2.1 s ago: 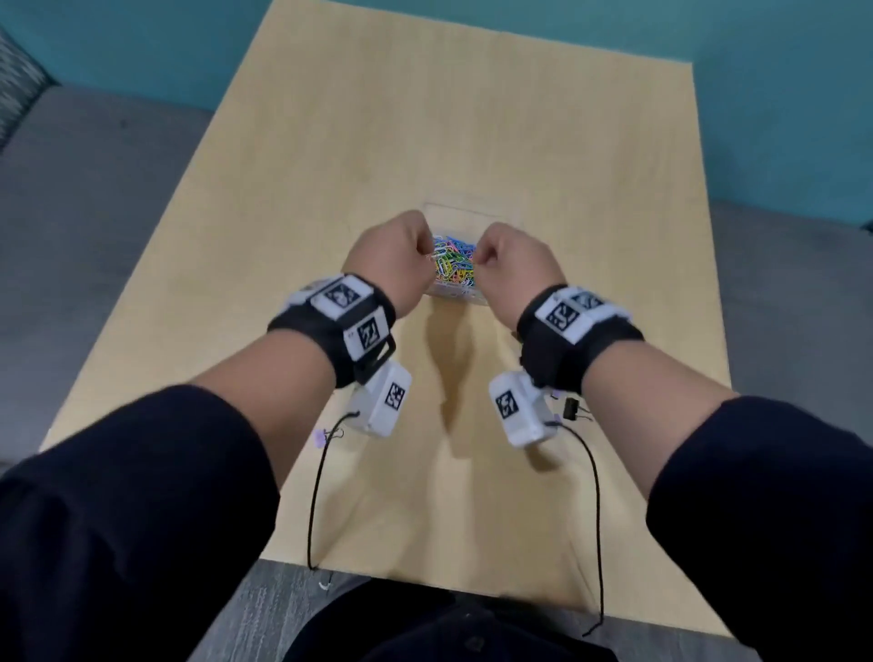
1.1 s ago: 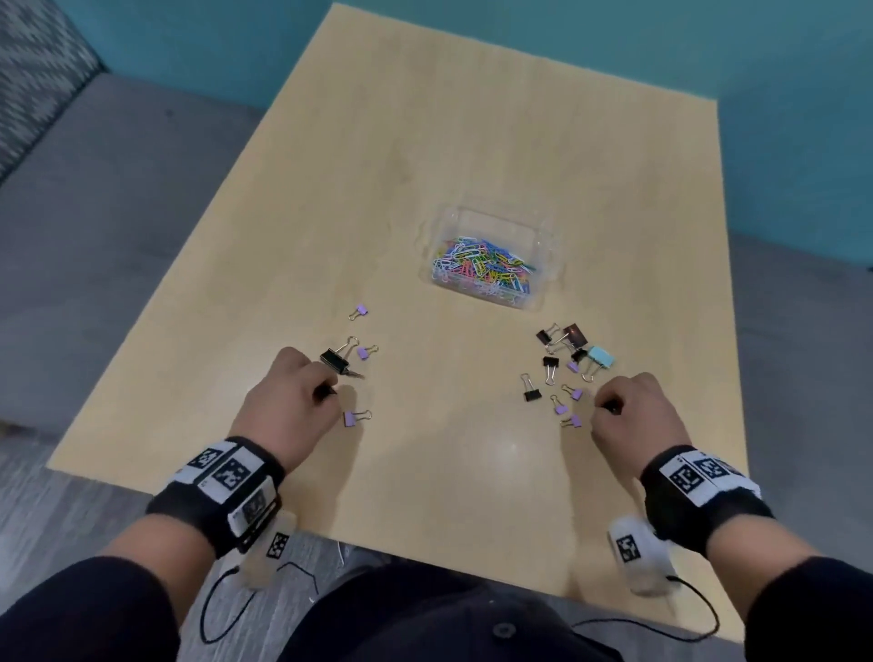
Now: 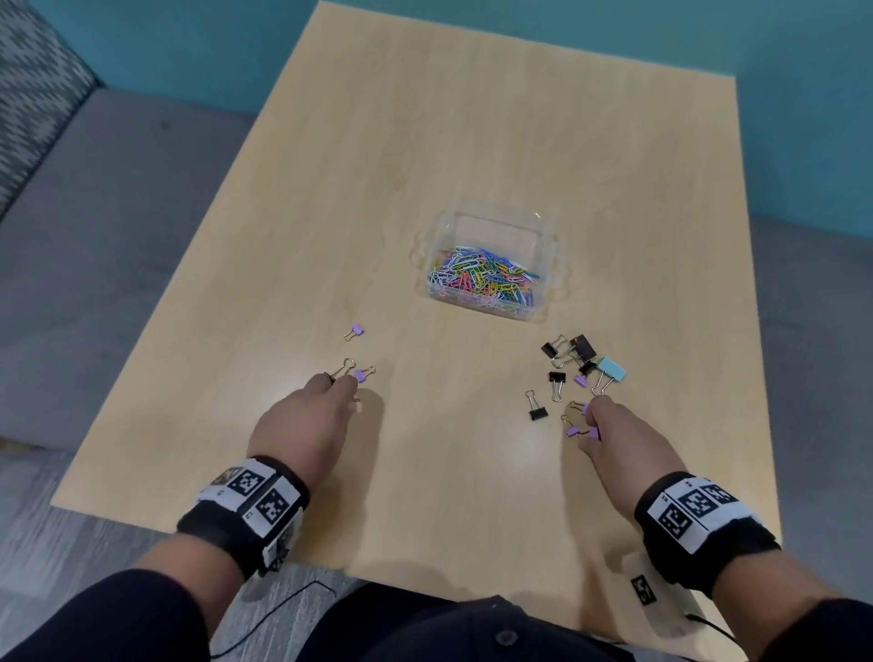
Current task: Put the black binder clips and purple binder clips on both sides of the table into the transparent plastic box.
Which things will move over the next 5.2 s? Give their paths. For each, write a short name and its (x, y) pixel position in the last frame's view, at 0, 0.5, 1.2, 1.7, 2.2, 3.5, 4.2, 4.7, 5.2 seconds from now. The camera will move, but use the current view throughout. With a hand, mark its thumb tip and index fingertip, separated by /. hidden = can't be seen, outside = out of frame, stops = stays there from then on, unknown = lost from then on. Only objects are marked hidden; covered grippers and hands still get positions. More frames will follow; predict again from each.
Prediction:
black binder clip: hidden hidden hidden (493, 263) (498, 272) (501, 235) stops
purple binder clip: hidden hidden (461, 282) hidden hidden hidden (472, 226) stops
black binder clip: hidden hidden hidden (523, 273) (533, 277) (499, 270) (508, 223) stops
left hand: (346, 409)/(342, 402) (355, 395)/(359, 404) (464, 270)/(467, 266) (404, 263)/(405, 264) (498, 275)/(481, 266) (483, 262)/(487, 264) (473, 221)/(471, 215) (486, 267)/(487, 266) (480, 254)/(479, 262)
right hand: (588, 432)/(595, 430) (593, 436)/(606, 440) (522, 274)/(525, 271) (612, 289)/(610, 280) (539, 287)/(537, 276) (519, 268)/(509, 268) (541, 263)/(522, 264) (553, 282)/(539, 283) (561, 275)/(542, 279)

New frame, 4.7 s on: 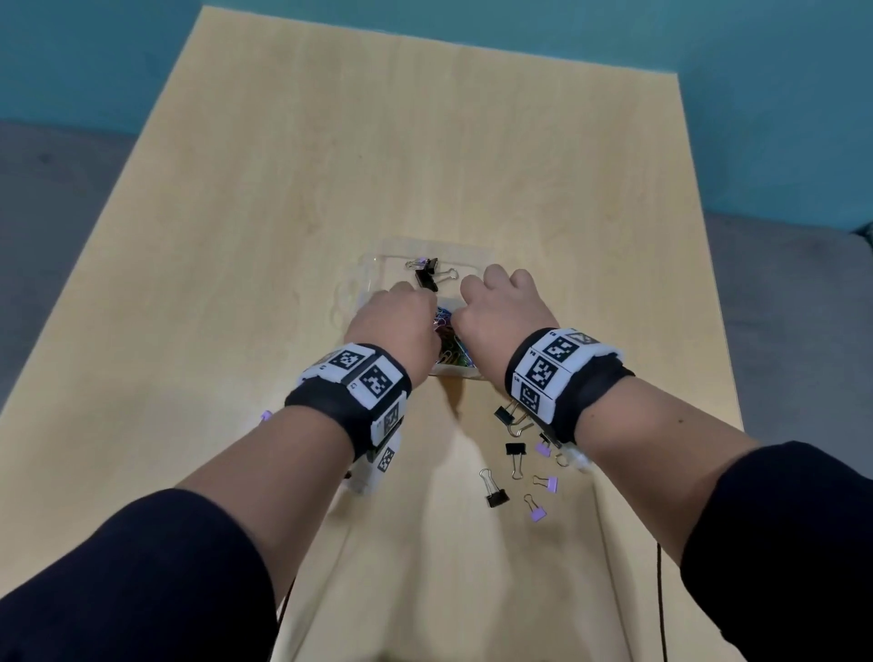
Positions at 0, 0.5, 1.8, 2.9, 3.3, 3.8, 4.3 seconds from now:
black binder clip: (229, 507) (229, 507) (229, 507) (175, 501) (266, 426) (359, 349) (435, 286)
large black binder clip: (539, 411) (539, 411) (539, 411) (539, 411) (539, 411) (539, 400) (573, 390)
small black binder clip: (547, 435) (547, 435) (547, 435) (547, 435) (547, 435) (552, 426) (557, 418)
left hand: (421, 325)/(420, 324) (411, 312)/(410, 324) (205, 502)/(187, 478) (229, 512)/(202, 503) (269, 431)/(257, 413) (331, 359)/(317, 364) (415, 289)/(425, 258)
right hand: (499, 339)/(483, 340) (506, 336)/(485, 339) (531, 265)/(520, 254) (563, 434)/(577, 439) (610, 415)/(606, 412) (539, 417)/(530, 386) (566, 401)/(577, 391)

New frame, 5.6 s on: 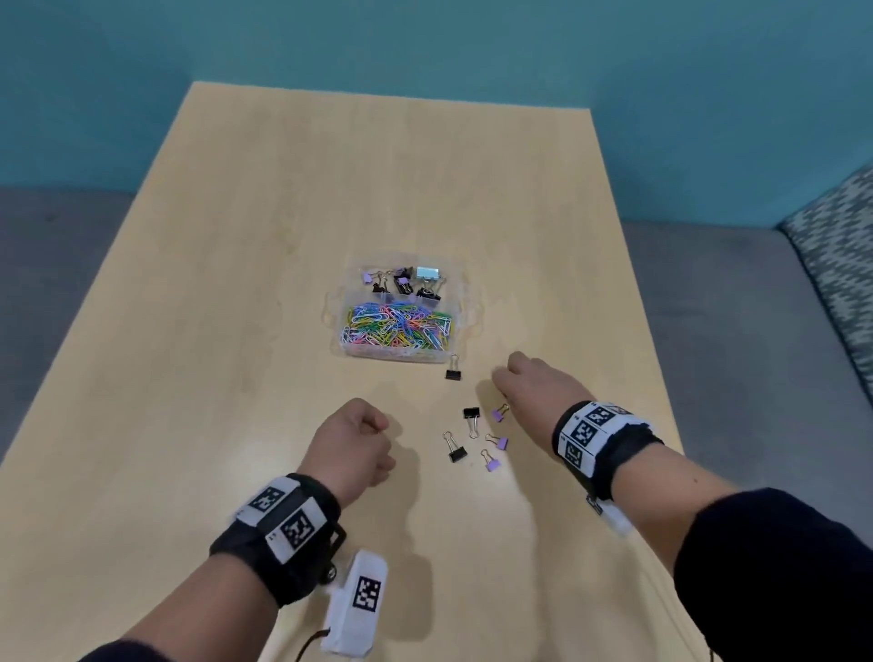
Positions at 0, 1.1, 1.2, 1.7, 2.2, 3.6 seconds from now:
purple binder clip: (498, 415) hidden hidden (492, 316) hidden hidden
left hand: (376, 444)/(384, 433) (423, 408)/(426, 393) (396, 358)/(401, 344) (368, 254)/(370, 247) (444, 404)/(467, 369) (452, 420)/(467, 413)
right hand: (533, 399)/(509, 391) (508, 410)/(503, 402) (515, 407)/(503, 395) (497, 315)/(481, 310) (468, 289)/(462, 277) (487, 457)/(493, 444)

